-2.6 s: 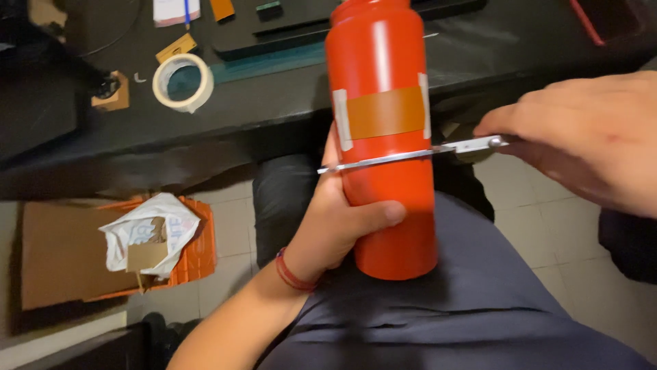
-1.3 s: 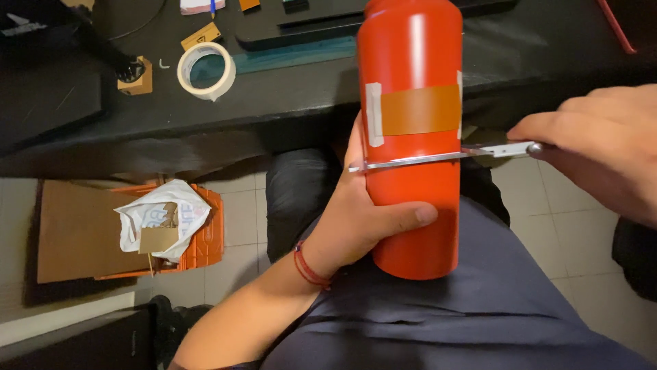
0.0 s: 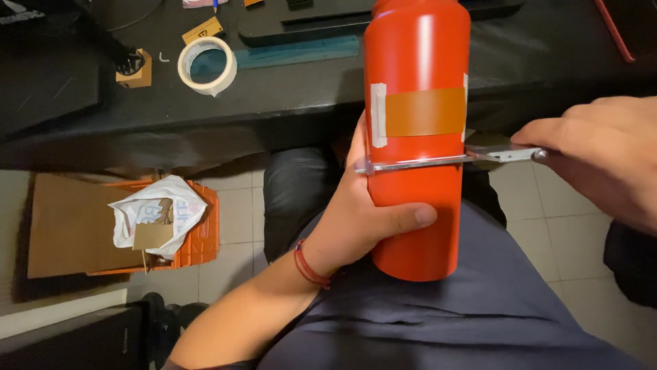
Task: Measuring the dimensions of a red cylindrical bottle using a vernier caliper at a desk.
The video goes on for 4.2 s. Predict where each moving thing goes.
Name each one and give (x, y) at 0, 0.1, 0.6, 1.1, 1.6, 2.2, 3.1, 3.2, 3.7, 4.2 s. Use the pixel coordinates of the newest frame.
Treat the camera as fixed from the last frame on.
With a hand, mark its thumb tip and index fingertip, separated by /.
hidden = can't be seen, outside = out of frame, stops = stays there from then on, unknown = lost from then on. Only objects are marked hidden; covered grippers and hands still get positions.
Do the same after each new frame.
red cylindrical bottle: (416, 141) (416, 139) (416, 132) (424, 132) (419, 141) (420, 163) (412, 166) (410, 158) (410, 137) (405, 107)
metal vernier caliper: (472, 157) (469, 155) (461, 134) (453, 132) (451, 117) (444, 124) (433, 115) (432, 114) (444, 111) (438, 101)
left hand: (431, 215)/(405, 101) (425, 209)/(401, 99) (402, 189)/(399, 128) (407, 188)/(412, 137) (396, 173)/(401, 140) (396, 175)/(414, 153) (371, 176)/(397, 151) (368, 174)/(391, 147) (350, 121)/(377, 104) (348, 80)/(369, 81)
right hand: (539, 153)/(519, 137) (533, 151)/(515, 135) (523, 132)/(500, 125) (522, 138)/(504, 127) (509, 127)/(516, 132) (499, 132)/(511, 149) (477, 113)/(492, 130) (480, 113)/(486, 123) (494, 103)/(478, 104) (494, 79)/(482, 88)

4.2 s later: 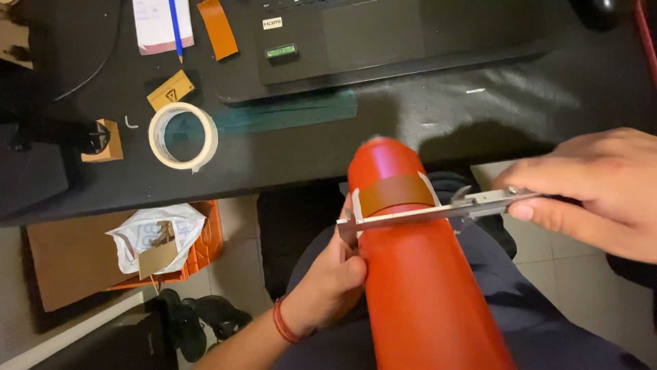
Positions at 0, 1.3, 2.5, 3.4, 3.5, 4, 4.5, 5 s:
red cylindrical bottle: (418, 259) (421, 162) (412, 157) stops
metal vernier caliper: (452, 211) (459, 135) (463, 126) (445, 93) (445, 92) (444, 92) (444, 96) (439, 90)
left hand: (354, 266)/(373, 183) (362, 133)/(386, 96) (347, 122)/(349, 127) (342, 110)/(340, 102) (342, 111)/(339, 101) (341, 110)/(339, 102) (341, 108)/(348, 108) (343, 117)/(338, 111)
right hand: (519, 207)/(503, 201) (519, 119)/(499, 124) (526, 145)/(511, 143) (501, 105)/(482, 86) (500, 101)/(480, 85) (502, 104)/(482, 91) (510, 110)/(496, 93) (497, 93)/(484, 73)

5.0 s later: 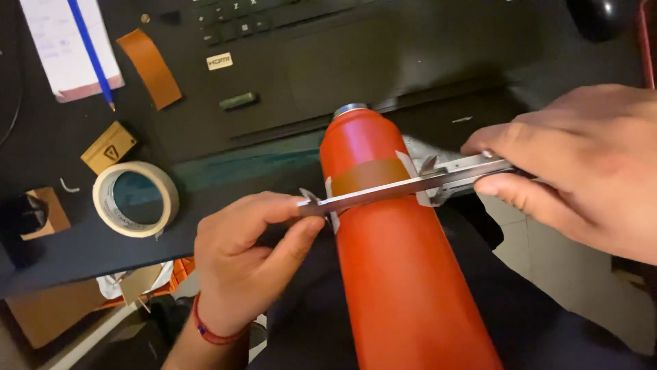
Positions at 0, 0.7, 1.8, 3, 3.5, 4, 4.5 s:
metal vernier caliper: (423, 182) (422, 186) (425, 182) (400, 181) (403, 181) stops
left hand: (316, 217)/(309, 211) (314, 221)/(310, 215) (316, 221)/(313, 215) (296, 220)/(296, 211) stops
right hand: (486, 182)/(471, 150) (483, 189)/(471, 148) (490, 190)/(474, 147) (473, 187)/(490, 171) (491, 181)/(505, 174) (497, 175)/(508, 176) (497, 177)/(505, 174)

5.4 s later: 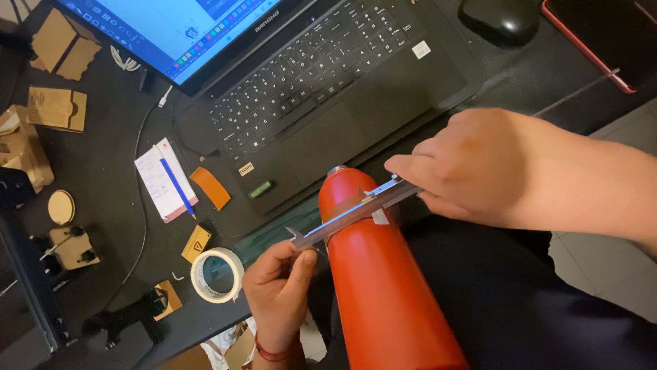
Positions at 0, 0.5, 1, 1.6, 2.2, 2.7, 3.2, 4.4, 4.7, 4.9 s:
metal vernier caliper: (370, 206) (370, 205) (369, 205) (379, 208) (386, 203) stops
left hand: (308, 253)/(309, 252) (309, 251)/(312, 251) (310, 252)/(313, 255) (316, 252)/(319, 255) (302, 262)/(312, 268) (297, 263)/(309, 261) (312, 260)/(312, 255) (321, 253)/(317, 252) stops
right hand: (431, 182)/(432, 178) (433, 187)/(433, 180) (428, 192)/(441, 182) (440, 187)/(404, 161) (453, 180)/(420, 149) (449, 174)/(416, 143) (439, 186)/(403, 157) (440, 188)/(409, 160) stops

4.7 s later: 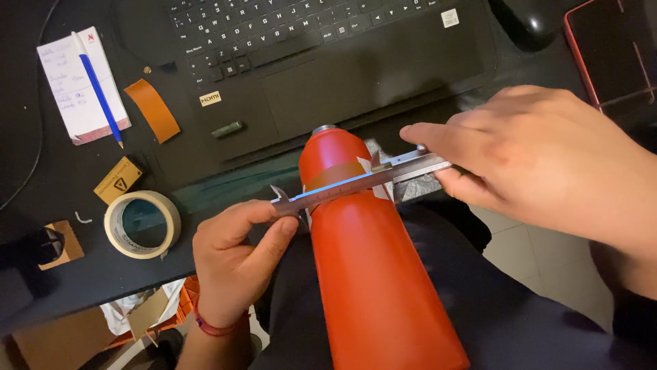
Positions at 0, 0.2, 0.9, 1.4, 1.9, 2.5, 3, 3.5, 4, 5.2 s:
left hand: (290, 219)/(286, 217) (290, 218)/(286, 217) (289, 217)/(286, 218) (288, 218)/(286, 219) (289, 218)/(286, 221) (289, 217)/(286, 219) (290, 217)/(285, 220) (289, 217)/(286, 221) (289, 217)/(284, 220) (352, 335)/(336, 332)

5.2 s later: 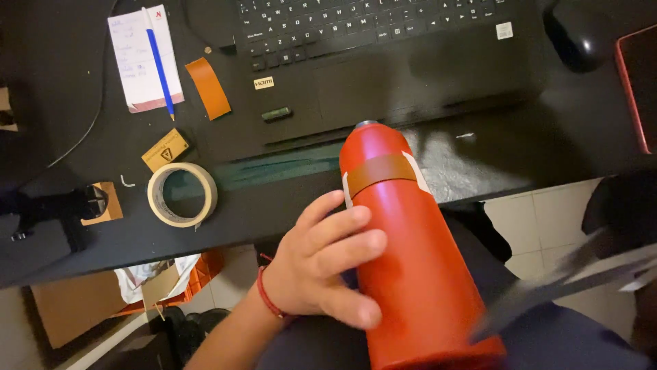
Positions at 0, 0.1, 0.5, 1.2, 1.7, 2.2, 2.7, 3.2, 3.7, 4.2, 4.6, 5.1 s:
red cylindrical bottle: (411, 245) (418, 245) (460, 308) (442, 215) (444, 229) stops
metal vernier caliper: hidden hidden hidden outside outside outside outside (637, 245) (550, 340) (568, 361) (545, 309) (536, 279)
left hand: (379, 321)/(375, 310) outside/(414, 361) (431, 332)/(430, 243) (460, 299)/(383, 103) outside/(337, 273) (358, 311)/(323, 168) (399, 321)/(348, 149) outside (394, 365)/(346, 352) outside (361, 340)/outside (354, 336)/outside

